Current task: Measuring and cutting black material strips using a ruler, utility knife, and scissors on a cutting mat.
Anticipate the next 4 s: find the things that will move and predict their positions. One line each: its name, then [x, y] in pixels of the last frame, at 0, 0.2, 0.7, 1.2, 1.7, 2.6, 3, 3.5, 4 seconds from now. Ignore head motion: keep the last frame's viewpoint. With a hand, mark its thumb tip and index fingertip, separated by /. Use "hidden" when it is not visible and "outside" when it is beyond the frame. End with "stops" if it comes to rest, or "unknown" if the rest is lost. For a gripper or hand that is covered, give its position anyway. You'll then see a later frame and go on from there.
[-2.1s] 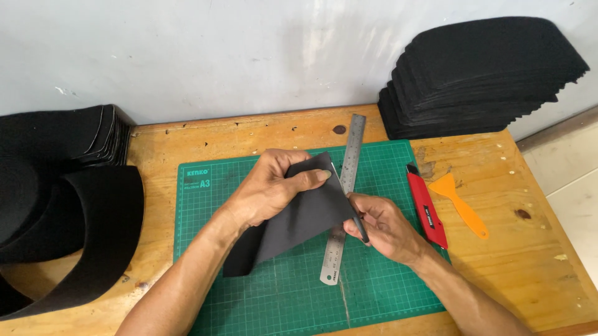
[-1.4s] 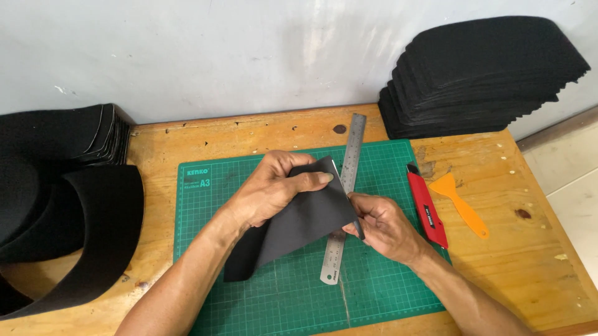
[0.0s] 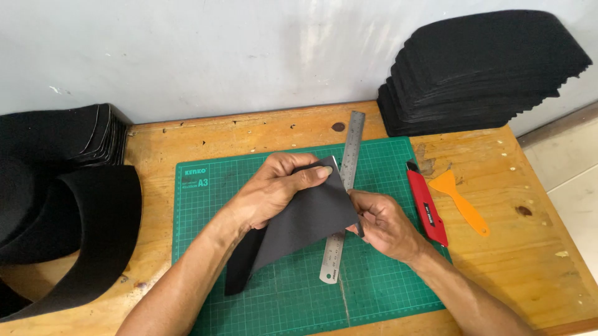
black rectangular material strip: [290, 222] [289, 224] [288, 217] [286, 215] [284, 234] [272, 210] [271, 208] [271, 211] [274, 213]
black-handled scissors: [351, 202] [353, 205] [364, 188] [370, 182] [362, 174] [354, 203] stops
left hand: [327, 172]/[324, 185] [327, 175]/[324, 187] [321, 163]/[320, 175] [316, 169]/[322, 163] [333, 196]/[326, 184] [310, 172]/[297, 163] [308, 171]/[295, 162] [309, 173]/[297, 164] [312, 179]/[302, 169]
right hand: [337, 218]/[353, 228] [335, 221]/[351, 229] [354, 205]/[359, 217] [362, 201]/[356, 214] [354, 196]/[368, 179] [355, 224]/[363, 231] [345, 226]/[363, 232] stops

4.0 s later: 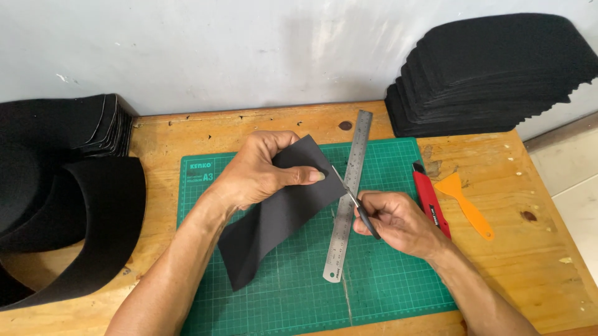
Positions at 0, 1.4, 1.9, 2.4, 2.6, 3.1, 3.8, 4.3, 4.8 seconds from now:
black rectangular material strip: [280, 210] [283, 217] [284, 221] [287, 222] [287, 225] [290, 223] stops
left hand: [320, 177]/[310, 166] [321, 170]/[315, 177] [322, 172]/[315, 179] stops

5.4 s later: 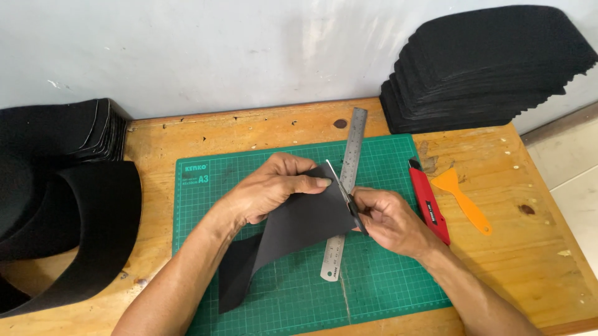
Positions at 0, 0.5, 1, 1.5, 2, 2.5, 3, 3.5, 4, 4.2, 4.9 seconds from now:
black rectangular material strip: [286, 228] [277, 214] [277, 218] [268, 205] [269, 205] [286, 235] [300, 173] [323, 179] [291, 203] [301, 204] [277, 175]
black-handled scissors: [349, 202] [354, 205] [351, 205] [363, 202] [359, 198] [367, 171] [360, 177] [370, 168] [360, 176] [359, 176] [355, 198]
left hand: [319, 182]/[314, 190] [310, 163]/[306, 171] [317, 172]/[313, 178] [298, 157]/[295, 162] [300, 154]/[296, 162] [336, 194]/[329, 185] [293, 127]/[287, 124] [309, 168]/[280, 112] [333, 203]/[321, 201] [331, 212]/[328, 188] [309, 161]/[299, 139]
right hand: [341, 221]/[359, 230] [346, 227]/[360, 235] [342, 227]/[359, 233] [357, 221]/[370, 229] [352, 215]/[368, 225] [358, 193]/[372, 171] [348, 200]/[360, 181] [364, 188]/[376, 167] [352, 201]/[363, 173] [349, 199]/[362, 175] [349, 218]/[357, 226]

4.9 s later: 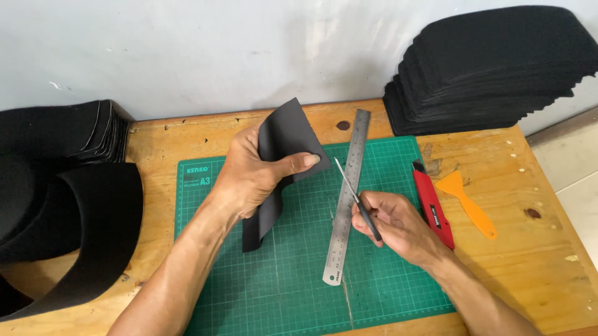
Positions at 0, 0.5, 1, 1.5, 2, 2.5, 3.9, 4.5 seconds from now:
black rectangular material strip: [278, 177] [282, 181] [288, 185] [288, 185] [288, 187] [289, 187] [292, 193] [288, 186]
left hand: [311, 163]/[301, 141] [318, 169]/[308, 148] [323, 172]/[314, 150] [323, 173]/[315, 151] [324, 173]/[316, 151] [325, 173]/[318, 150] [330, 179]/[322, 158] [322, 169]/[315, 147]

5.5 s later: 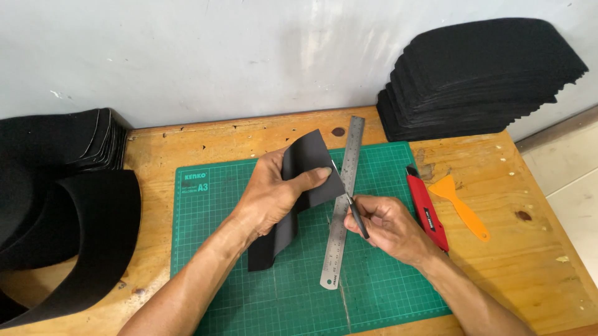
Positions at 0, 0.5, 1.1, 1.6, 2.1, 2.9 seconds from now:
black rectangular material strip: [295, 198] [300, 203] [301, 203] [308, 212] [296, 205] [299, 208]
black-handled scissors: [351, 202] [354, 203] [355, 201] [368, 192] [368, 190] [355, 204]
left hand: [326, 178]/[322, 164] [329, 177]/[326, 171] [332, 177]/[330, 172] [346, 185]/[343, 179] [321, 171]/[317, 162] [328, 172]/[321, 163]
right hand: [340, 219]/[359, 237] [342, 220]/[355, 233] [344, 218]/[356, 235] [352, 208]/[361, 204] [356, 207]/[358, 212] [345, 220]/[357, 232]

